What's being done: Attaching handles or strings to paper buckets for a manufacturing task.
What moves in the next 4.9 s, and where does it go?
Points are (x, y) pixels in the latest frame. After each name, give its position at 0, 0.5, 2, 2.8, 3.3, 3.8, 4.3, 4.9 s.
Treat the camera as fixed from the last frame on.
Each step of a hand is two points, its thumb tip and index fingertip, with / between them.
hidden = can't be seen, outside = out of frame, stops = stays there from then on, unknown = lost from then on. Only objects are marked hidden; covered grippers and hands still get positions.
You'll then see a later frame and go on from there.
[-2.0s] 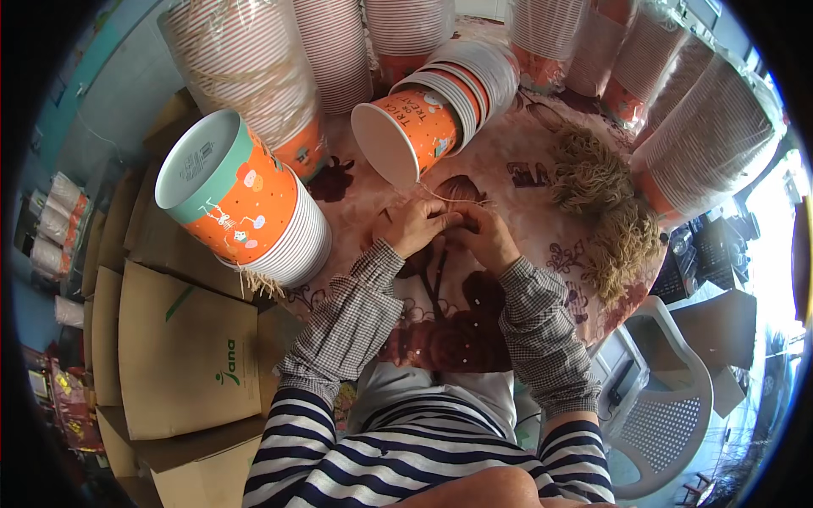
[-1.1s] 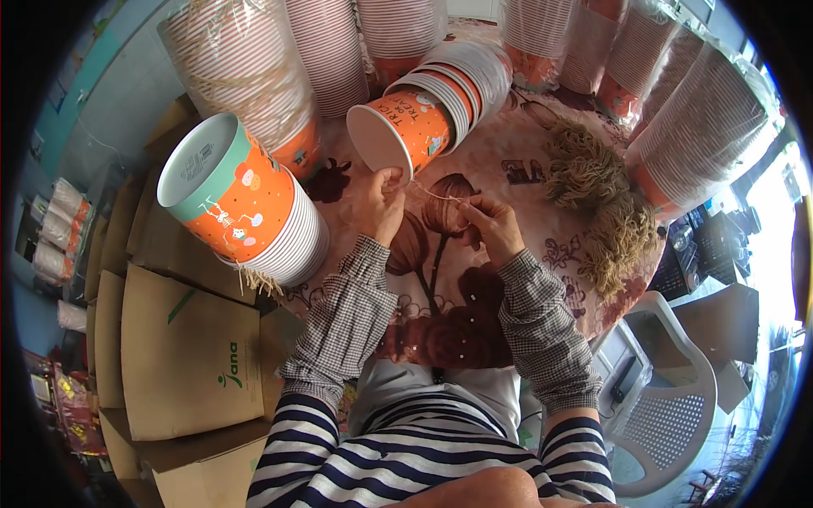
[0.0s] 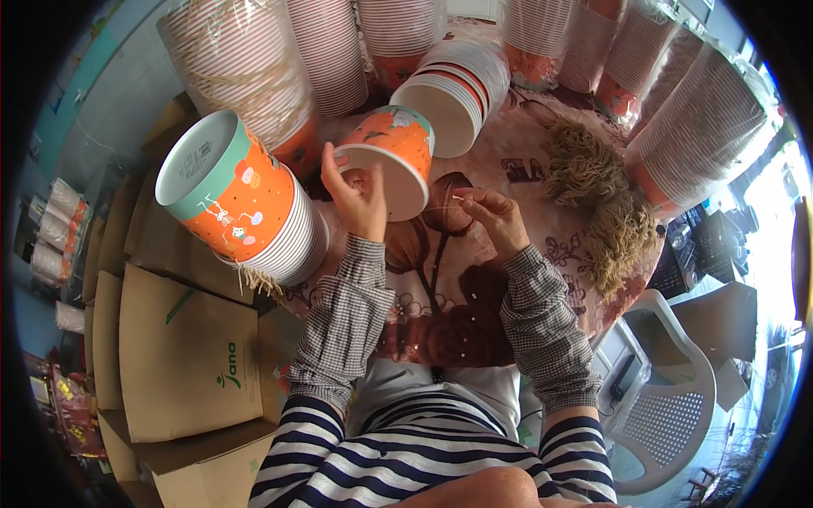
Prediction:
orange and green paper bucket: (387, 159) (376, 127) (428, 160) (423, 164) (417, 157) (423, 147) (411, 144) (415, 140)
twine handle string: (442, 206) (460, 195) (446, 201) (474, 191) (469, 194) (458, 194) (448, 198) (448, 199)
left hand: (378, 159)/(330, 141) (395, 176)/(390, 167) (439, 200)/(445, 218) (390, 173)/(399, 189) (367, 184)/(362, 174) (392, 177)/(408, 173) stops

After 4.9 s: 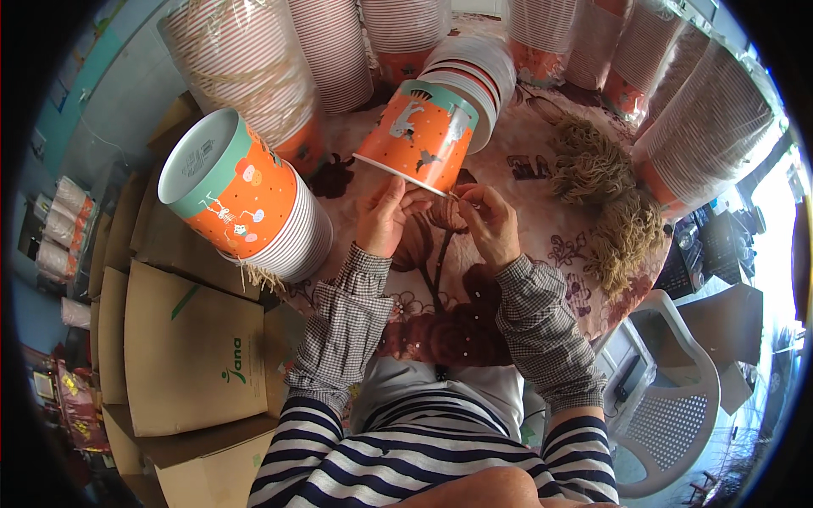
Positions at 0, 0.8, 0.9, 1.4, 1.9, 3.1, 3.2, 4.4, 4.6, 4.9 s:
orange and green paper bucket: (418, 136) (443, 155) (446, 151) (442, 152) (451, 153) (462, 158) (463, 158) (444, 158) (428, 145) (425, 145)
twine handle string: (452, 196) (436, 221) (430, 221) (430, 210) (431, 213) (454, 209) (454, 209) (463, 218) (456, 203) (465, 190)
left hand: (398, 178)/(416, 170) (436, 193)/(434, 188) (427, 189)/(425, 180) (420, 187)/(419, 174) (431, 193)/(436, 180) (453, 209)/(458, 191) (453, 209)/(458, 193) (459, 207)/(459, 200) (451, 200)/(453, 199) (451, 210)/(454, 203)
right hand: (464, 203)/(464, 199) (444, 227)/(444, 220) (449, 225)/(447, 219) (454, 217)/(453, 208) (452, 220)/(450, 210) (464, 207)/(468, 204) (463, 208)/(468, 204) (460, 223)/(454, 225) (466, 204)/(454, 206) (469, 198)/(458, 195)

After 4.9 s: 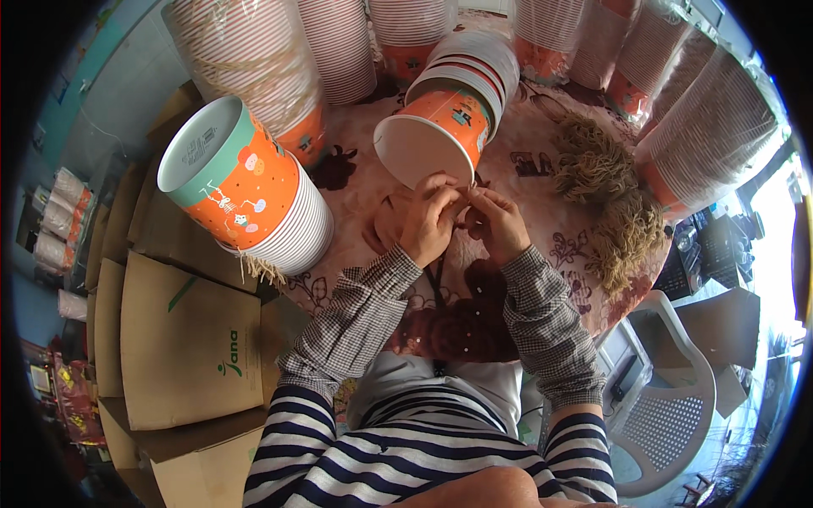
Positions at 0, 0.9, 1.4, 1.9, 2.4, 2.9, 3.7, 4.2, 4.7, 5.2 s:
orange and green paper bucket: (432, 138) (432, 143) (429, 142) (436, 143) (441, 175) (470, 287) (478, 346) (456, 316) (458, 321) (454, 313)
twine handle string: (470, 185) (474, 187) (475, 186) (487, 180) (481, 203) (476, 282) (470, 222) (444, 208) (495, 303) (469, 291)
left hand: (456, 205)/(459, 198) (468, 203)/(470, 200) (474, 202)/(474, 198) (480, 191)/(484, 187) (476, 189)/(485, 168) (478, 203)/(483, 195) (460, 239)/(457, 231) (427, 229)/(436, 238) (386, 193)/(405, 218) (393, 193)/(412, 205)
right hand: (475, 194)/(463, 191) (466, 214)/(469, 197) (468, 219)/(468, 193) (492, 201)/(486, 177) (500, 201)/(489, 191) (496, 177)/(486, 161) (510, 209)/(493, 190) (472, 208)/(470, 205) (435, 210)/(435, 204) (409, 203)/(416, 203)

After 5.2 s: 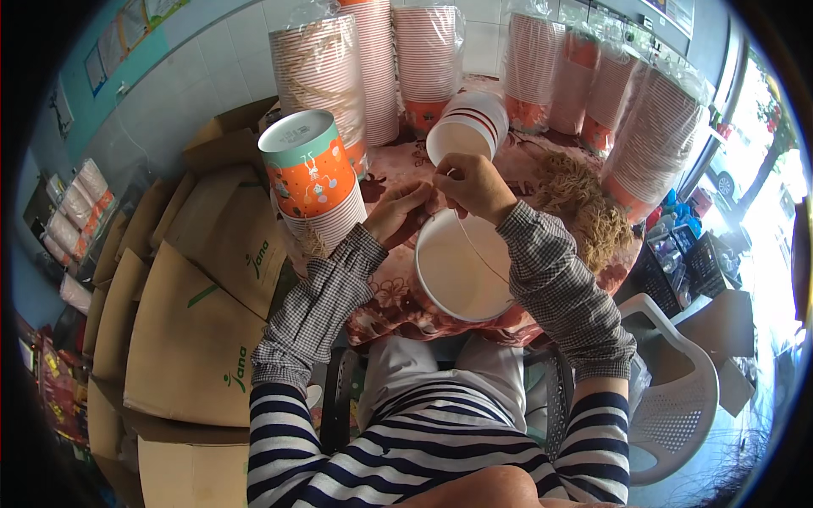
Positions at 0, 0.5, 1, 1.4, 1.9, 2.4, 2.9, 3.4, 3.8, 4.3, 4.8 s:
orange and green paper bucket: (465, 264) (462, 258) (459, 262) (455, 261) (440, 258) (445, 254) (434, 256) stops
twine handle string: (475, 246) (492, 248) (432, 191) (422, 198) (413, 197) (410, 194) (395, 215) (405, 199) (422, 237) (433, 234) (406, 200)
left hand: (425, 180)/(436, 190) (428, 180)/(432, 180) (424, 185)/(429, 190) (416, 192)/(424, 190) (411, 201)/(408, 192) (402, 200)/(402, 199) (394, 194)/(394, 192) (406, 198)/(405, 188) (401, 196)/(401, 191) stops
right hand: (437, 181)/(440, 185) (440, 166)/(443, 168) (444, 187)/(437, 172) (440, 185)/(436, 185) (426, 189)/(427, 184) (422, 182)/(425, 178) (428, 190)/(428, 187) (412, 193)/(411, 188) (408, 199)/(409, 199) stops

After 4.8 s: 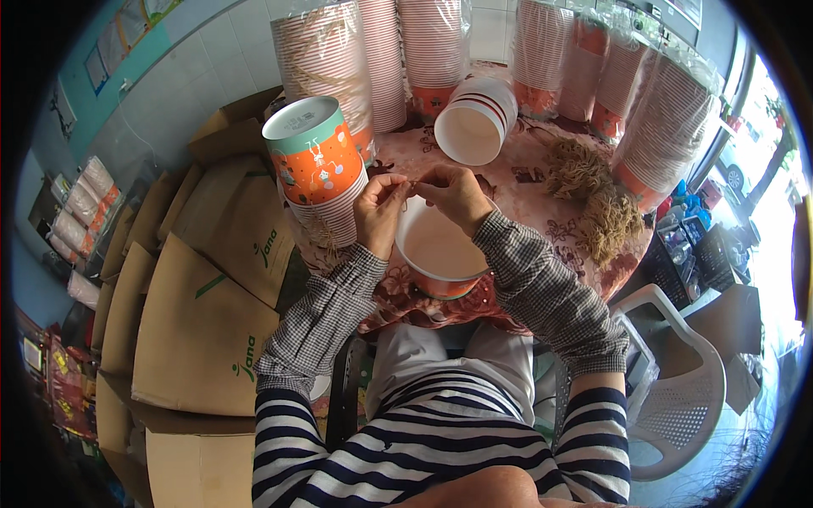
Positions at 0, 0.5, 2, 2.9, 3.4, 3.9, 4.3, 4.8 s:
twine handle string: (414, 185) (418, 191) (421, 193) stops
left hand: (409, 183)/(408, 179) (412, 187)/(414, 185) (406, 192)/(412, 190) (397, 190)/(407, 190) (403, 193)/(407, 186) (407, 205)/(407, 198) (404, 209)/(409, 202) (417, 203)/(416, 196)
right hand: (417, 188)/(417, 189) (426, 192)/(426, 187) (439, 187)/(440, 184) (441, 190)/(436, 196) (440, 192)/(437, 198) (438, 185)/(440, 189) (429, 187)/(432, 195) (422, 184)/(424, 185)

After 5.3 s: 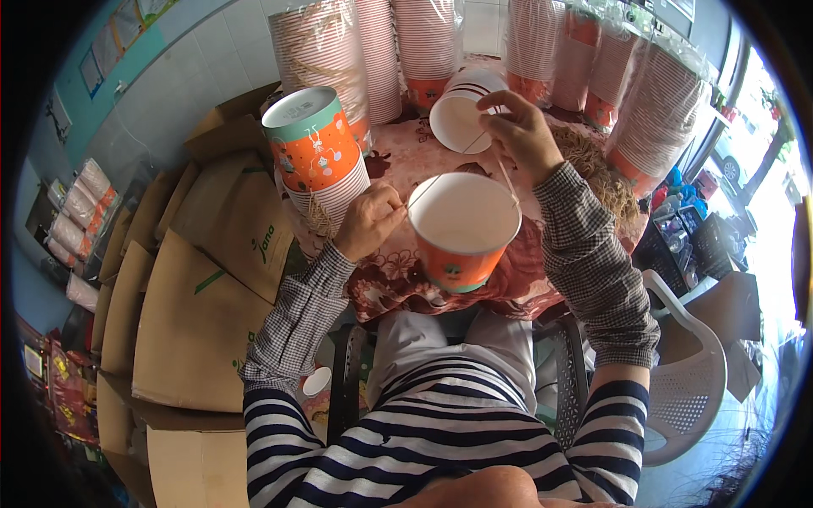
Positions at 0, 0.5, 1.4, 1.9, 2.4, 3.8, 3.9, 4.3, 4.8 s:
orange and green paper bucket: (464, 231) (499, 214) (459, 211) (431, 183) (298, 90) (315, 135) stops
twine handle string: (475, 142) (498, 135) (472, 240) (440, 228) (270, 141) hidden hidden hidden hidden
left hand: (404, 209)/(397, 206) (437, 212)/(449, 189) (426, 261)/(420, 247) (403, 220)/(404, 215) (294, 133)/(303, 137) (302, 114)/(297, 113) (301, 117)/(296, 114) (326, 186)/(305, 180) (301, 211)/(296, 207)
right hand: (486, 113)/(483, 103) (507, 111)/(499, 110) (521, 234)/(517, 228) (495, 239)/(488, 229) (493, 253)/(488, 244) stops

